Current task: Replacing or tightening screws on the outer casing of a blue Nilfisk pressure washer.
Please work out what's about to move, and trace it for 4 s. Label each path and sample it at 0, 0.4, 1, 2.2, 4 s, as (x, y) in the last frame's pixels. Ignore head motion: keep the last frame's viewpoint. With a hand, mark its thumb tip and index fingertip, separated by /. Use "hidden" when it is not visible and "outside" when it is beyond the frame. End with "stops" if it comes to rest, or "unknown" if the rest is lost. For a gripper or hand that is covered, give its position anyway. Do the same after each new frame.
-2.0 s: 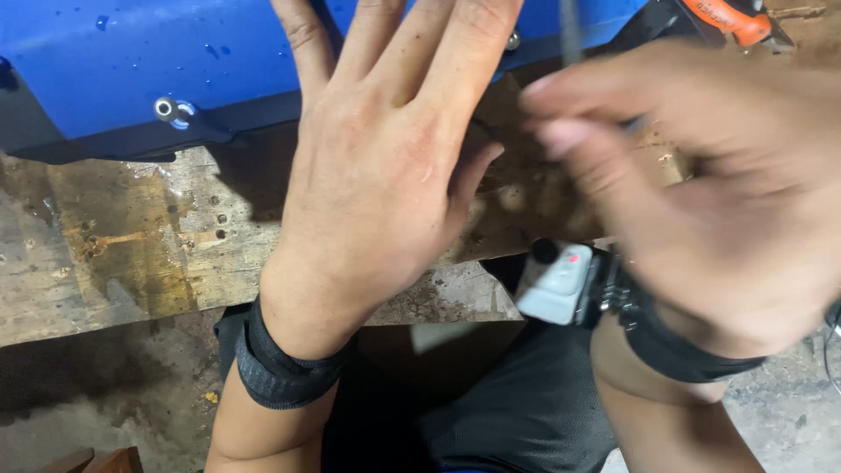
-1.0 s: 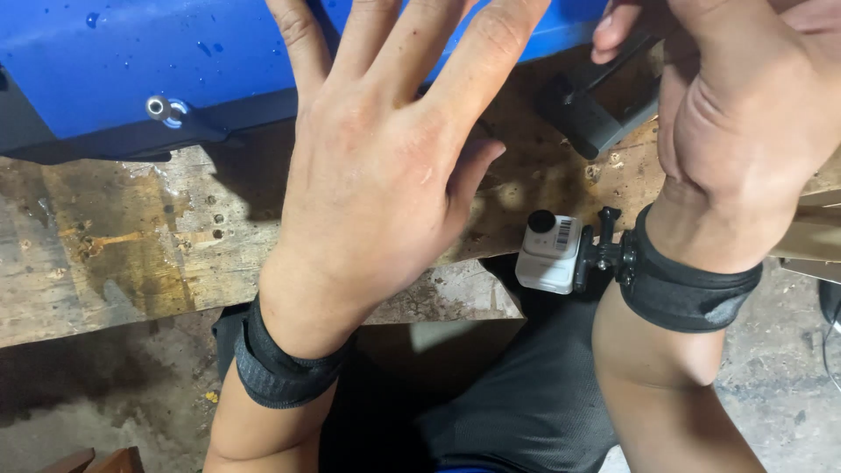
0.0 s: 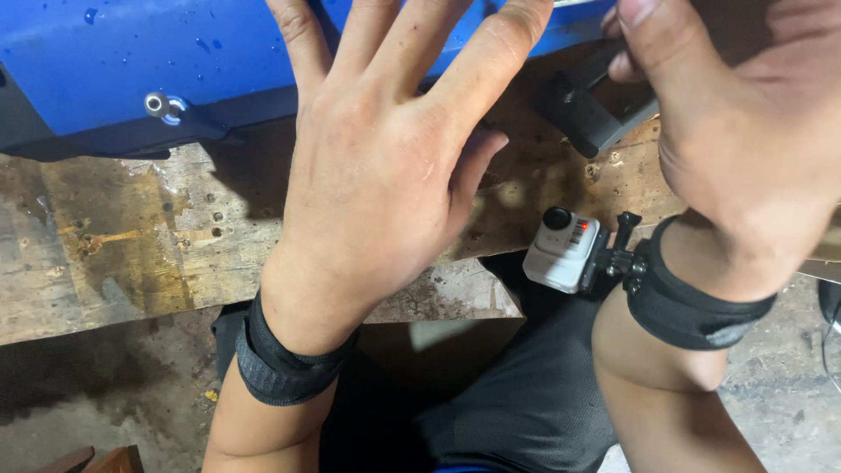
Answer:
silver hex key: (576, 3) (566, 4) (545, 6) hidden hidden
left hand: (465, 130)/(525, 13) (457, 135)/(511, 13) (447, 139)/(485, 0) (456, 135)/outside (463, 142)/outside
right hand: outside (544, 109)/(549, 75) (452, 162)/(487, 137) (717, 116)/(726, 101) (697, 13)/outside

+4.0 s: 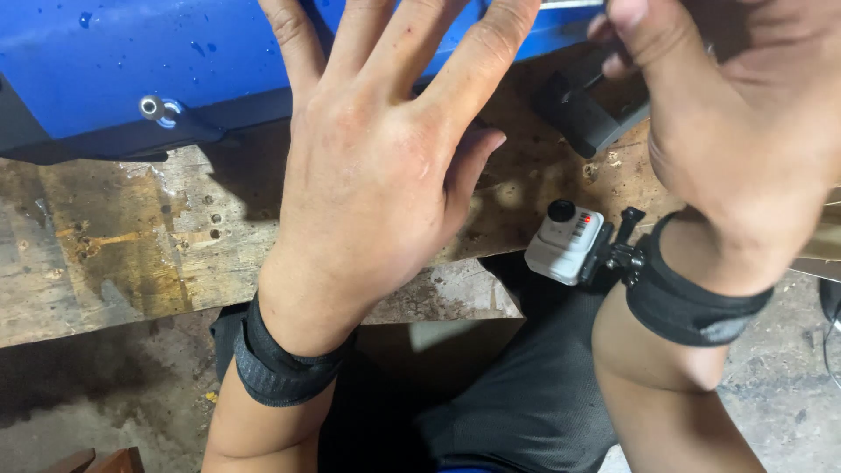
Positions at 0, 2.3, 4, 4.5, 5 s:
left hand: (463, 140)/outside (450, 138)/outside (461, 143)/(530, 10) (461, 135)/(516, 17) (463, 130)/(509, 31)

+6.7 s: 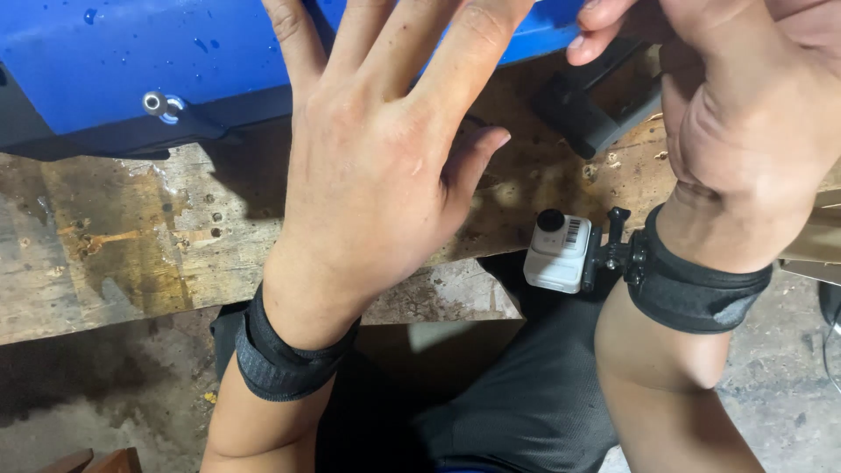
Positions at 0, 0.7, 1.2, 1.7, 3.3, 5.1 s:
silver hex key: hidden (575, 10) (536, 55) (494, 103) outside (541, 37)
left hand: (477, 141)/outside (469, 130)/(521, 12) (451, 119)/(492, 21) (460, 140)/(499, 7) (480, 147)/outside (449, 118)/outside
right hand: outside (665, 21)/(642, 7) (453, 175)/(461, 156) (465, 182)/(497, 168) (659, 91)/(662, 85) (609, 123)/(622, 90)

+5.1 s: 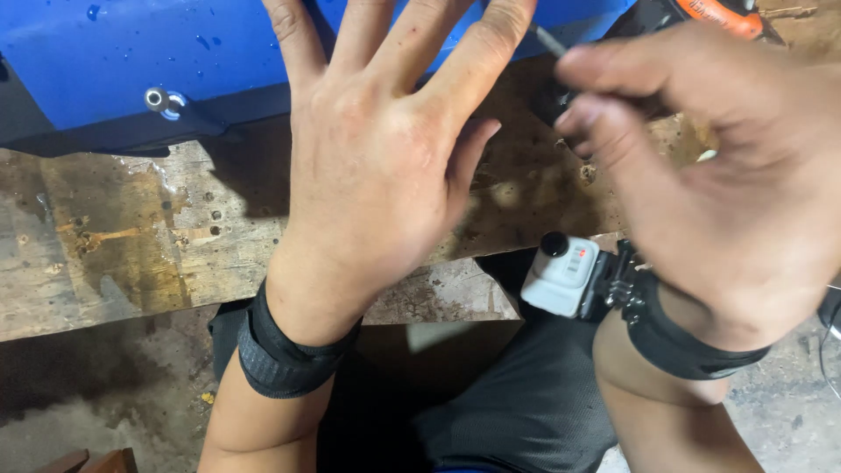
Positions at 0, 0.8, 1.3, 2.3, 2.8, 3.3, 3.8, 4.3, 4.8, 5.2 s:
silver hex key: (553, 43) (548, 47) (544, 49) (565, 2) (540, 52) (572, 26) (570, 30) (572, 16) (557, 8) (554, 21)
left hand: (459, 119)/(510, 2) (448, 129)/(500, 2) (469, 138)/(495, 9) (475, 135)/outside (461, 133)/(502, 2) (464, 139)/outside (469, 147)/(513, 1) (470, 139)/(508, 2) (465, 132)/(507, 7) (461, 130)/(505, 13)
right hand: (615, 127)/(630, 95) (466, 162)/(482, 148) (593, 94)/(581, 79) (650, 57)/(633, 45) (562, 98)/(569, 64) (619, 93)/(610, 69) (639, 53)/(625, 39) (718, 23)/(706, 11) (623, 39)/(599, 36) (630, 61)/(591, 23)

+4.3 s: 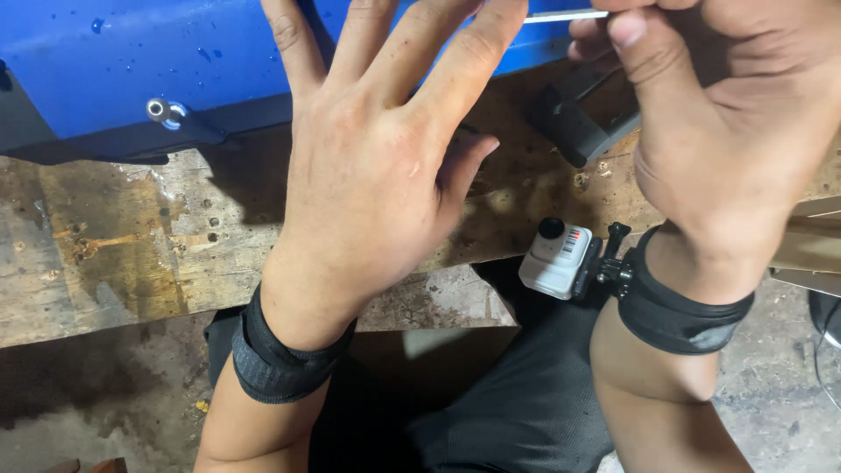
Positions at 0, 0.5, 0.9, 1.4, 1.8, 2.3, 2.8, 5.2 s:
silver hex key: (568, 16) (553, 8) (550, 20) (530, 71) (524, 79) (516, 89) (547, 30) (564, 39)
left hand: (468, 137)/(505, 0) (463, 130)/(505, 5) (459, 128)/(503, 11) (458, 123)/(494, 24) (445, 126)/(474, 32) (455, 127)/(482, 6) (459, 130)/(495, 1) (461, 129)/(499, 31)
right hand: (709, 23)/(698, 11) (617, 38)/(594, 35) (624, 59)/(586, 22) (575, 127)/(570, 93) (426, 179)/(439, 161) (500, 168)/(515, 148) (698, 81)/(701, 71) (699, 56)/(691, 35)

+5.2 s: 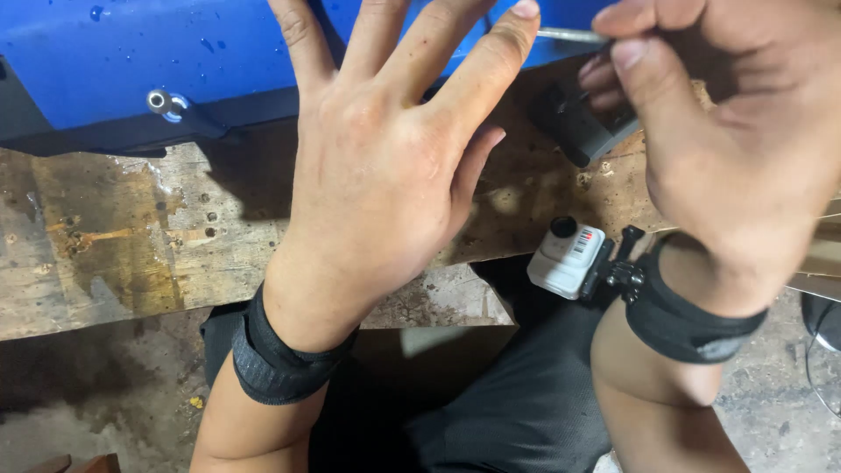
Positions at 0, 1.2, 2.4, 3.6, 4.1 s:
silver hex key: (573, 35) (544, 52) (570, 17) (505, 94) (477, 102)
left hand: (471, 123)/(512, 24) (452, 126)/(493, 2) (462, 127)/(512, 4) (447, 122)/(483, 24) (451, 143)/(467, 19)
right hand: (706, 53)/(699, 33) (577, 89)/(586, 77) (603, 21)/(586, 15) (502, 164)/(508, 135) (432, 187)/(457, 169)

